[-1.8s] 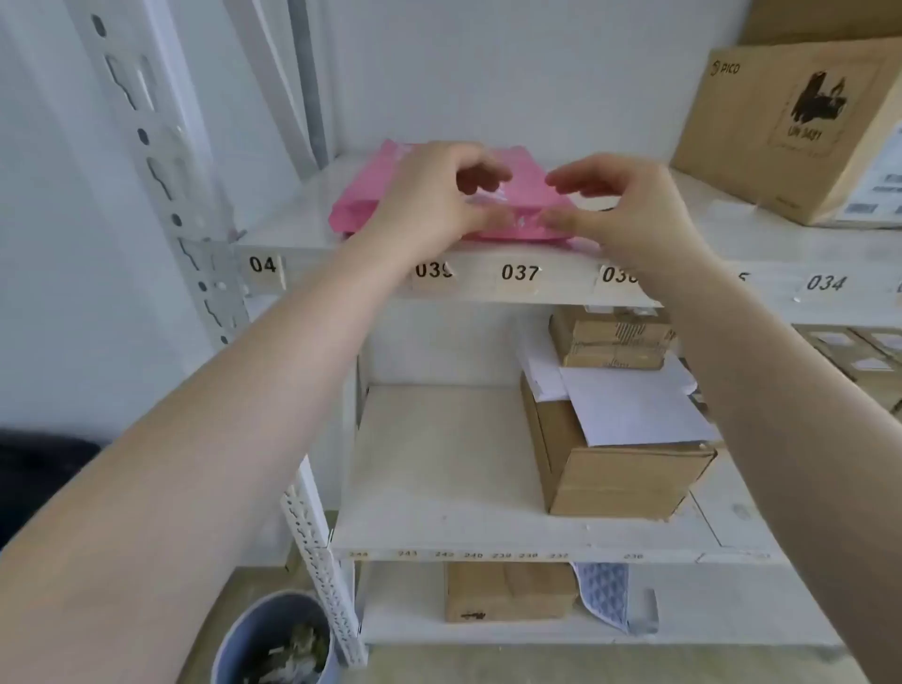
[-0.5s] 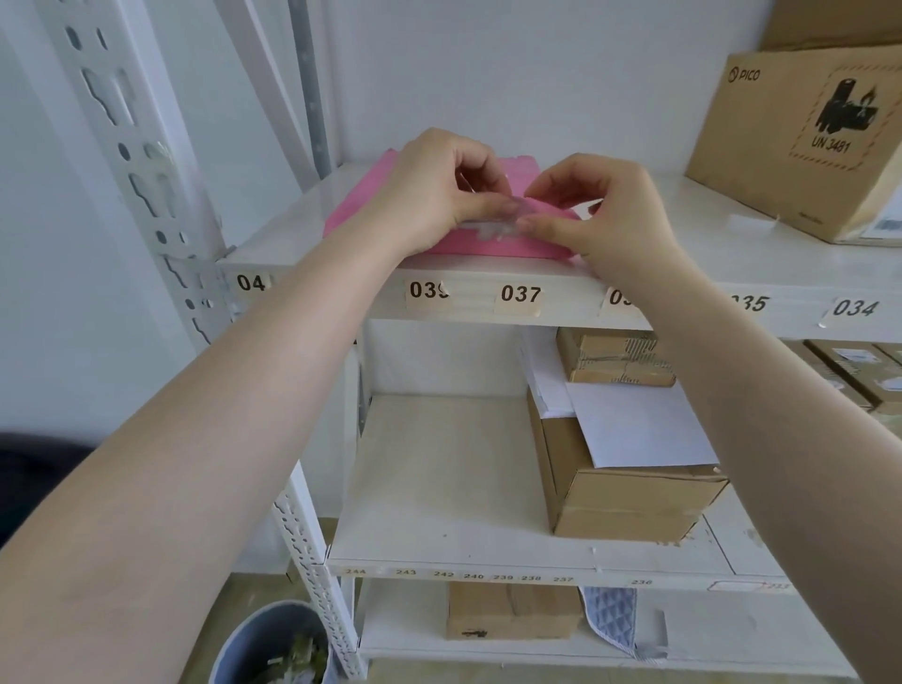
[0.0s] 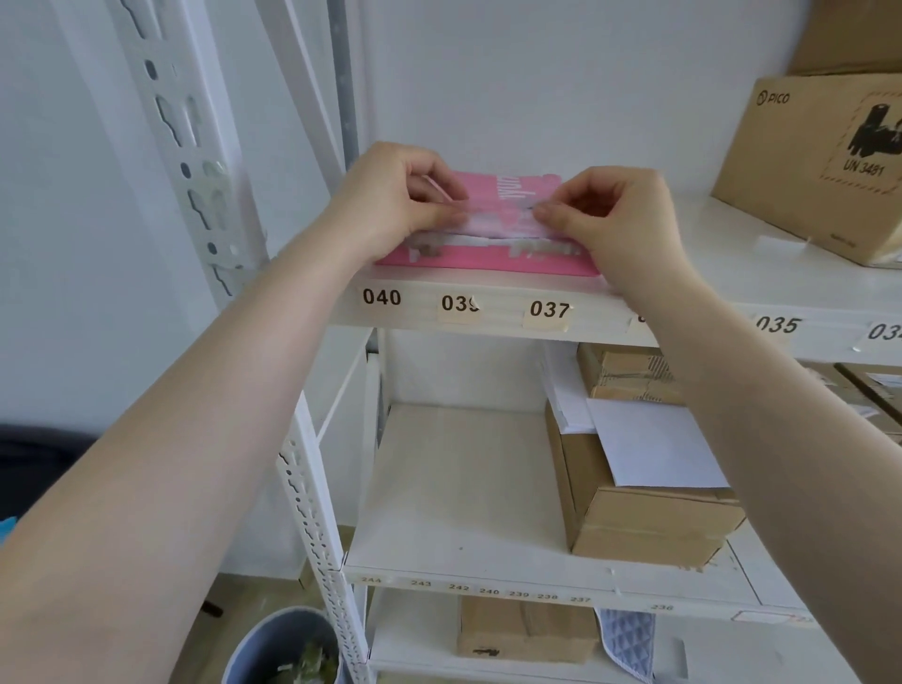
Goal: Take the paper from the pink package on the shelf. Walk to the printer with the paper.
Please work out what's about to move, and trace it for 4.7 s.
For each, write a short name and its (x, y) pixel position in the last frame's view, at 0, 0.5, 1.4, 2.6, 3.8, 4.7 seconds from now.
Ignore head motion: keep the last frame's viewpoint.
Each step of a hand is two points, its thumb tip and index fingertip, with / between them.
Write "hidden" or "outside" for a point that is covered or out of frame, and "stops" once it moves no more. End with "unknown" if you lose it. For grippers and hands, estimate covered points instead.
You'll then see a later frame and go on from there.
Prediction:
pink paper package: (486, 220) (485, 221) (500, 219) (502, 220) (478, 239) hidden
stack of white paper: hidden hidden hidden (502, 263) (473, 389) (553, 530)
left hand: (471, 223)/(461, 207) (441, 227)/(472, 226) (509, 259)/(520, 233) (503, 242)/(483, 239) (373, 346)/(405, 369) (475, 576)/(490, 565)
right hand: (536, 210)/(546, 212) (527, 205)/(537, 211) (507, 274)/(516, 220) (510, 255)/(539, 199) (553, 450)/(538, 453) (636, 641)/(617, 637)

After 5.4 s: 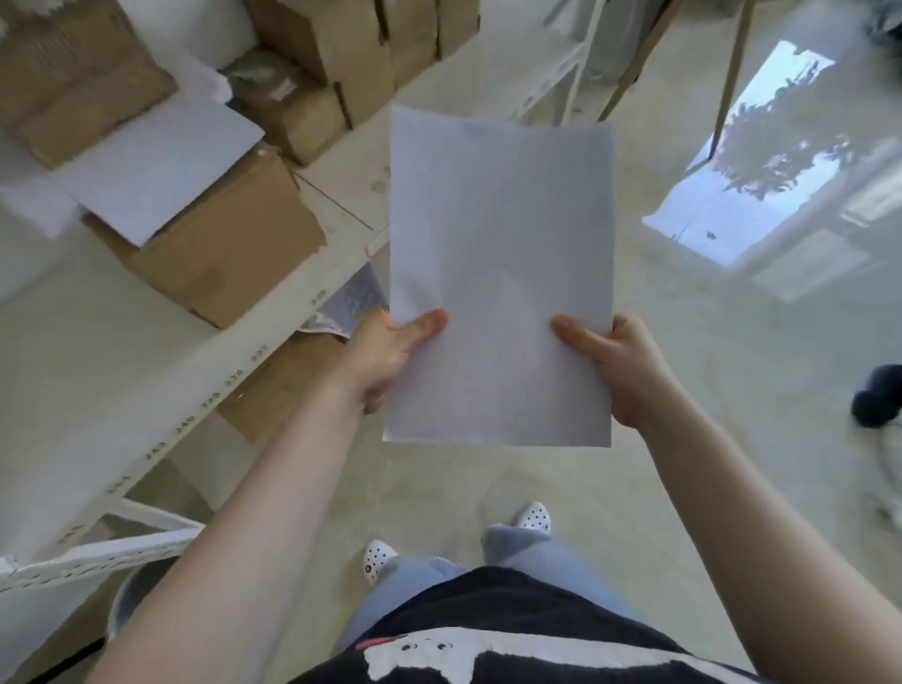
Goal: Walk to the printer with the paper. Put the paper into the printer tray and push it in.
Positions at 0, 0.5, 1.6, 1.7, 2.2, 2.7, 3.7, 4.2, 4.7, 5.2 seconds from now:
stack of white paper: (500, 282) (770, 215) outside outside outside outside outside outside outside outside
left hand: (443, 317)/(451, 312) (709, 225)/(716, 225) outside outside outside outside outside outside outside outside
right hand: (553, 321)/(548, 332) (797, 264)/(795, 264) outside outside outside outside outside outside outside outside

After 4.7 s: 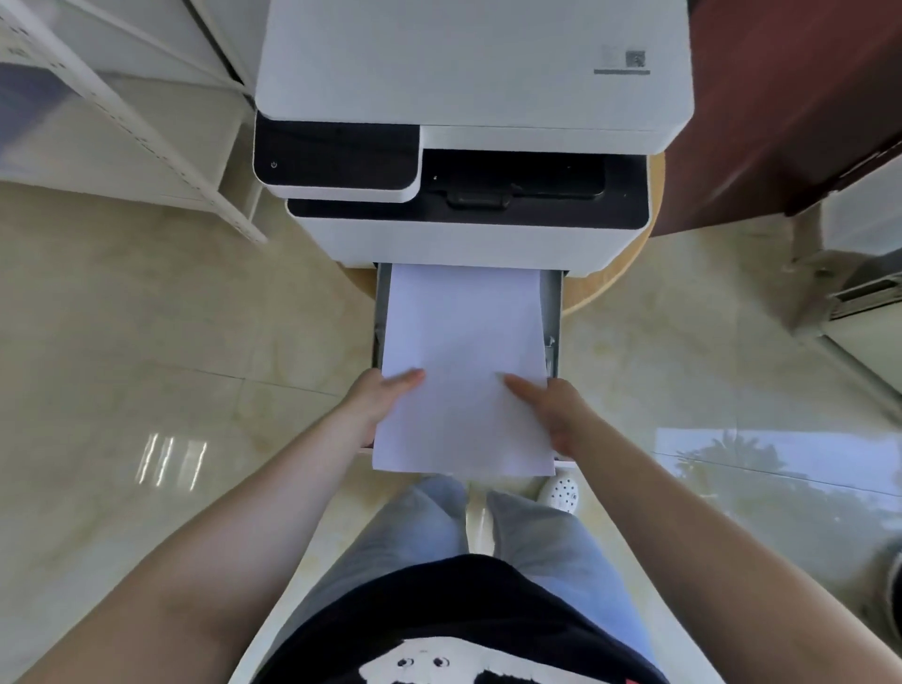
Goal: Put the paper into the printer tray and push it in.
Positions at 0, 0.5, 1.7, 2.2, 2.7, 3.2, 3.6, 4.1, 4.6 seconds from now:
stack of white paper: (464, 364) (470, 349) stops
left hand: (426, 372)/(423, 380) (434, 337)/(402, 347) (416, 351)/(385, 356) (424, 353)/(378, 354) (438, 425)/(358, 352) (446, 426)/(359, 352) (422, 420)/(359, 352) (426, 420)/(362, 352) (375, 377)/(371, 373)
right hand: (502, 379)/(504, 390) (515, 374)/(520, 376) (517, 363)/(541, 365) (505, 360)/(551, 362) (482, 431)/(568, 368) (491, 430)/(573, 360) (507, 433)/(559, 383) (511, 431)/(555, 390) (548, 397)/(551, 391)

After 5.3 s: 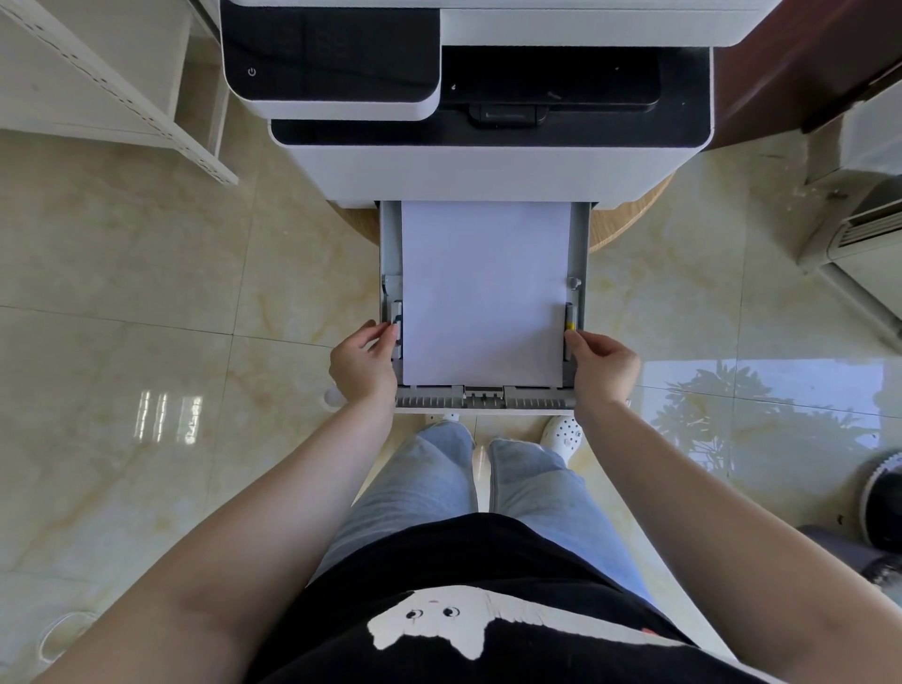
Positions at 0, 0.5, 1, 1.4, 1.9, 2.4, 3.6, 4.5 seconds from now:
left hand: (391, 327)/(387, 326) (395, 326)/(394, 326) (396, 317)/(370, 331) (394, 329)/(390, 328) (393, 316)/(391, 316) (396, 308)/(396, 311) (459, 378)/(368, 305) (458, 419)/(464, 429)
right hand: (569, 334)/(568, 333) (563, 333)/(566, 341) (571, 328)/(572, 333) (569, 329)/(572, 331) (569, 315)/(573, 321) (569, 313)/(571, 319) (517, 380)/(600, 310) (525, 414)/(519, 422)

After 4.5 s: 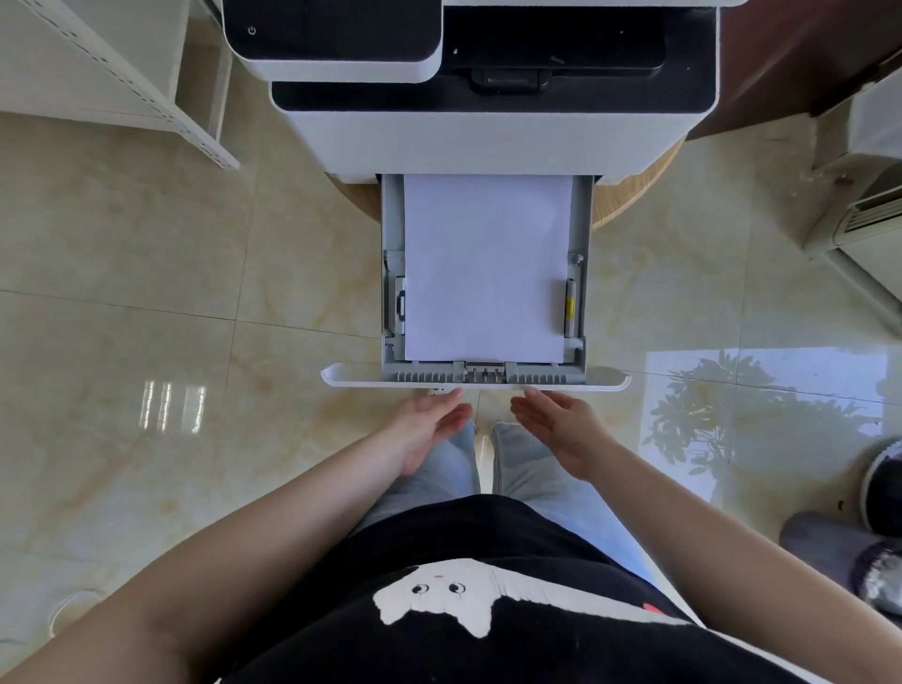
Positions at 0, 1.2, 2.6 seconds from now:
stack of white paper: (486, 265) (489, 192) hidden
gray printer paper tray: (485, 282) (486, 206) (488, 177)
left hand: (460, 394)/(466, 404) (464, 235)/(458, 250) (463, 167)/(450, 201)
right hand: (526, 389)/(521, 398) (527, 233)/(526, 245) (521, 176)/(525, 193)

